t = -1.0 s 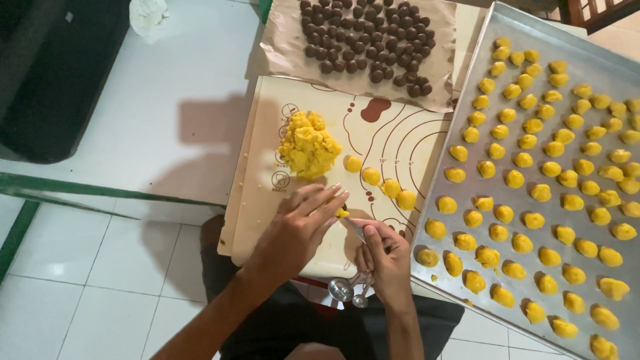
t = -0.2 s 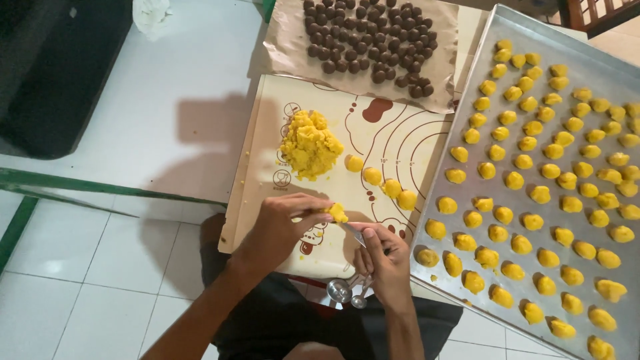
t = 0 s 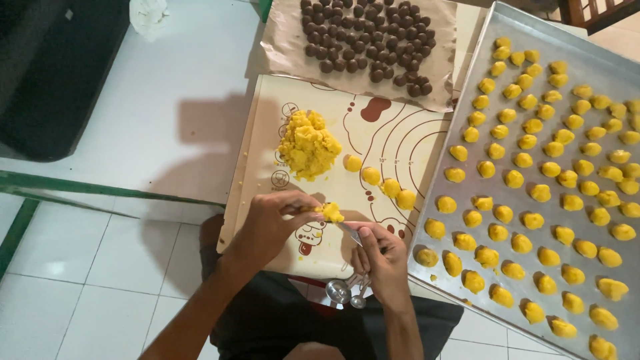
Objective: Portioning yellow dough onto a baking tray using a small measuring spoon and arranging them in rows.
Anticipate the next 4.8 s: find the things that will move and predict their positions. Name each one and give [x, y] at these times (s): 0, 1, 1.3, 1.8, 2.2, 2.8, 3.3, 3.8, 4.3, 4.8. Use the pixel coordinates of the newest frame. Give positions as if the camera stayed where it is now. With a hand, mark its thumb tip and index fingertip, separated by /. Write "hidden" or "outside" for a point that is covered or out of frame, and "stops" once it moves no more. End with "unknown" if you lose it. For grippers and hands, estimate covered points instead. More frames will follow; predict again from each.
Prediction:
left hand: [324, 219]/[322, 206] [330, 237]/[337, 196] [332, 243]/[334, 203] [315, 237]/[345, 207] [318, 238]/[333, 200] [318, 245]/[340, 213] [305, 241]/[325, 207] [334, 237]/[343, 212] [330, 224]/[329, 205] [333, 241]/[338, 195]

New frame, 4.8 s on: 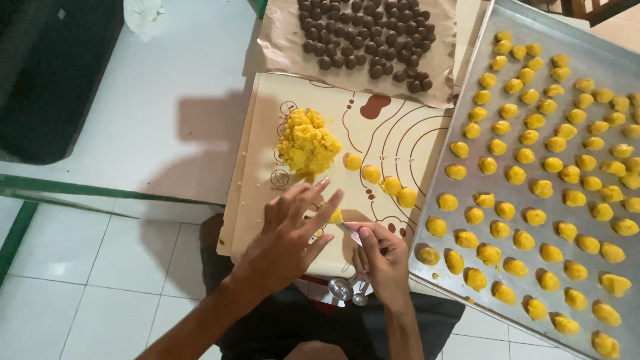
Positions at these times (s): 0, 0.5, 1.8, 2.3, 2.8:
left hand: [333, 240]/[338, 194] [327, 238]/[335, 200] [329, 233]/[338, 194] [325, 235]/[333, 222] [316, 215]/[332, 210]

